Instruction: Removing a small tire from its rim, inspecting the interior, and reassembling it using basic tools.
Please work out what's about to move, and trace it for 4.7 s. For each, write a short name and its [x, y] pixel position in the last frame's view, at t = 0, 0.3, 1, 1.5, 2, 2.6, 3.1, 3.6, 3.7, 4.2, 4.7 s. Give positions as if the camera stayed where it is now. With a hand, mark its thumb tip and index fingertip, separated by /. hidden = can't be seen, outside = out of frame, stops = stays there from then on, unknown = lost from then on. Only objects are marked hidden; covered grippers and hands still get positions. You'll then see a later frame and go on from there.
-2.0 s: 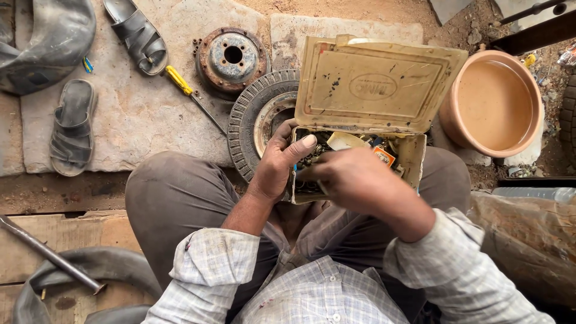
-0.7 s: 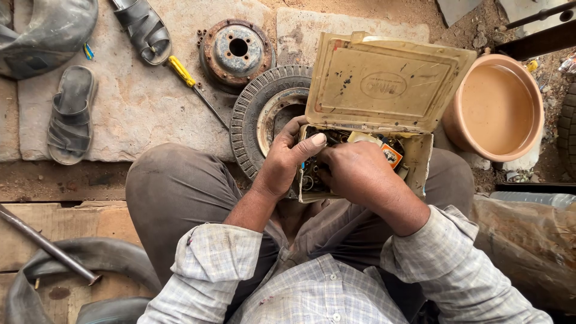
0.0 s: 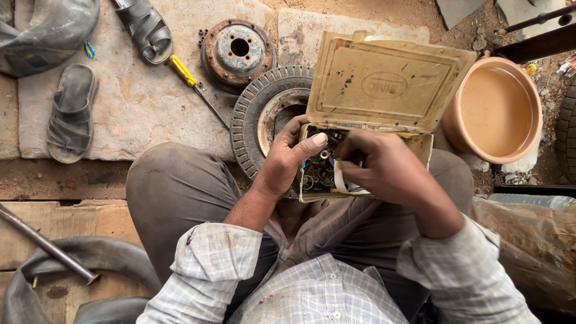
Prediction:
tan hinged parts box: [371, 128] [364, 123] [126, 103] [442, 127] [471, 255] outside outside hidden hidden hidden hidden
small metal valve tool: hidden [448, 134] [365, 124] hidden hidden hidden hidden hidden hidden [305, 167] [305, 171]
left hand: [320, 137]/[324, 120] [310, 126]/[318, 111] [18, 142]/[36, 138] [426, 147]/[426, 118] [512, 258]/[507, 240] [348, 100]/[340, 90] [312, 151]/[310, 142] [297, 160]/[300, 161] [296, 159]/[298, 158] [296, 157]/[300, 154] [300, 148]/[293, 148]
right hand: [343, 166]/[342, 155] [454, 125]/[448, 119] [399, 106]/[365, 111] [539, 220]/[493, 199] outside/[478, 302] outside [478, 318]/[473, 311] [338, 137]/[332, 134] [327, 150]/[322, 146] [310, 181]/[303, 163] [312, 185]/[302, 169]

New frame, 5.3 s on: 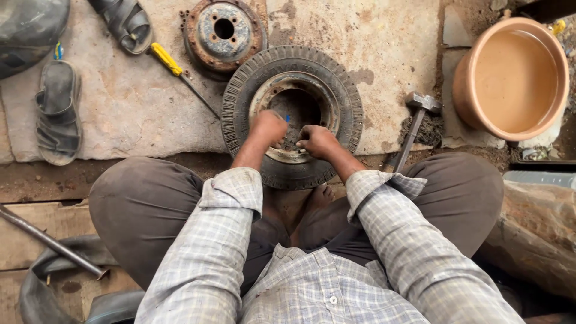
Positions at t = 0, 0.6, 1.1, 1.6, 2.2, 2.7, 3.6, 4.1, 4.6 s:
small metal valve tool: [300, 142] [300, 143] [302, 142] [302, 142] hidden hidden [306, 131] [312, 135] [311, 134]
left hand: [284, 123]/[284, 125] [283, 124]/[284, 120] [283, 124]/[285, 119] [284, 124]/[285, 120] [284, 124]/[285, 119] [285, 124]/[285, 120] [288, 131]/[293, 124] [293, 137]/[301, 131] [296, 141]/[303, 134]
right hand: [298, 144]/[302, 139] [300, 151]/[303, 145] [306, 149]/[301, 148] [302, 150]/[305, 146] [304, 152]/[307, 144] [305, 152]/[308, 147] [308, 132]/[307, 128] [316, 133]/[313, 129] [317, 133]/[314, 128]

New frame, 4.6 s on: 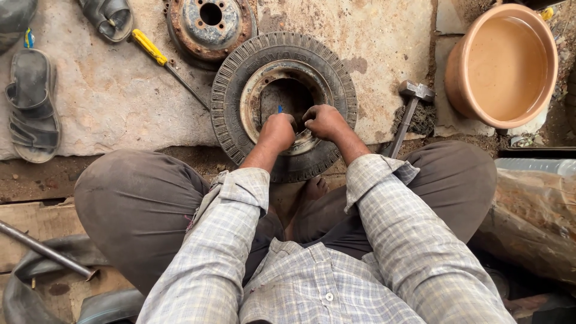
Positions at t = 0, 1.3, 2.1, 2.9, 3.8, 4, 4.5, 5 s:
small metal valve tool: [303, 125] [305, 129] [302, 135] [302, 138] [300, 139] [299, 137] stops
right hand: [309, 124]/[305, 119] [310, 125]/[308, 123] [306, 137]/[301, 132] [304, 137]/[308, 128] [302, 133]/[304, 130] [300, 135]/[300, 132] [304, 132]/[306, 126] [306, 130]/[303, 127]

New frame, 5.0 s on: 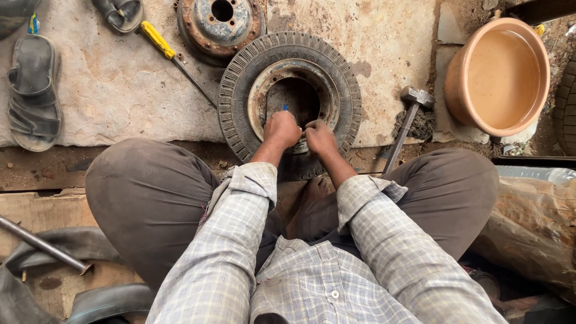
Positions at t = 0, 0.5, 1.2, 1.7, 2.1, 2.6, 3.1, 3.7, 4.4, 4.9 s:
small metal valve tool: [304, 133] [302, 134] [304, 133] [304, 132] [326, 120] hidden hidden hidden hidden hidden
left hand: [299, 132]/[292, 129] [299, 132]/[291, 129] [299, 130]/[292, 128] [300, 130]/[291, 126] [301, 131]/[289, 125] [300, 134]/[307, 128] [285, 116]/[282, 112] [279, 119]/[278, 118] [282, 122]/[282, 119] [314, 105]/[311, 101]
right hand: [310, 131]/[307, 128] [307, 130]/[304, 127] [309, 128]/[308, 126] [311, 127]/[309, 127] [334, 116]/[332, 111] [359, 121]/[357, 117] [331, 125]/[329, 124] [329, 121]/[326, 119] [318, 130]/[318, 130] [341, 106]/[334, 111]

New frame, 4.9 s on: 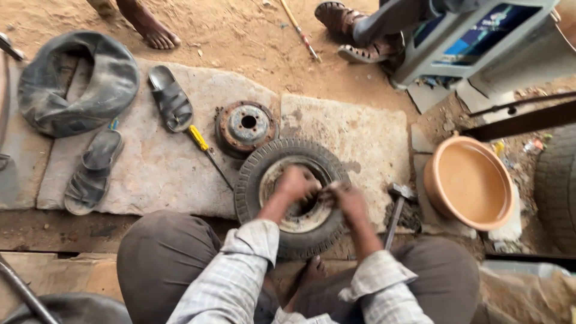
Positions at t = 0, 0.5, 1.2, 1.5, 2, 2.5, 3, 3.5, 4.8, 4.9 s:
steel hammer: [395, 216] [395, 216] [395, 216] [395, 216] [395, 216] [395, 216] [400, 215] [397, 187] [308, 160] [298, 167]
left hand: [313, 181]/[311, 178] [287, 184]/[279, 179] [291, 250]/[289, 207] [294, 250]/[291, 209] [283, 188]/[263, 167] [275, 184]/[249, 163] [265, 169]/[237, 162] [264, 168]/[237, 160] [254, 166]/[230, 161] [247, 166]/[228, 164]
right hand: [336, 182]/[331, 187] outside outside [477, 205]/[478, 204] [329, 180]/[356, 172] [333, 180]/[344, 182] [393, 218]/[406, 224] [396, 179]/[395, 191] [309, 167]/[314, 184] [300, 170]/[308, 184]

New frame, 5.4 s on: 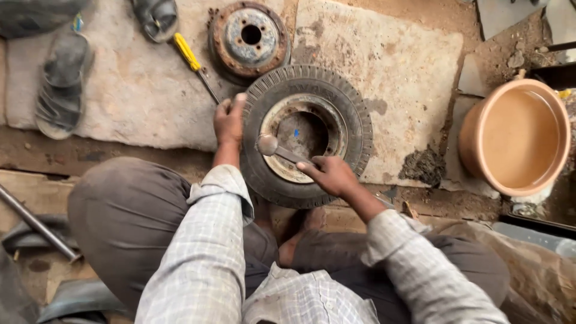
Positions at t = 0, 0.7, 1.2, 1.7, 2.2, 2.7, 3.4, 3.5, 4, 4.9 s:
small tire on metal rim: [303, 136] [301, 136] [301, 139] [297, 136] [335, 118] [432, 104] [349, 89] [327, 95] [248, 103] [233, 89]
steel hammer: [304, 164] [389, 180] [393, 166] [406, 147] [419, 155] stops
left hand: [247, 100]/[232, 98] [271, 117]/[233, 95] [267, 115]/[226, 101] [216, 131]/[230, 140] [286, 86]/[257, 94] [432, 75]/[438, 13] [324, 114]/[275, 69] [344, 98]/[275, 34] [270, 81]/[190, 15] [264, 72]/[187, 6]
right hand: [300, 165]/[316, 172] [369, 184]/[386, 186] [376, 168]/[388, 176] [407, 156]/[412, 150] [351, 179]/[381, 124] [432, 165]/[509, 115] [397, 52]/[416, 19] [363, 67]/[376, 39] [297, 150]/[275, 127] [260, 152]/[246, 126]

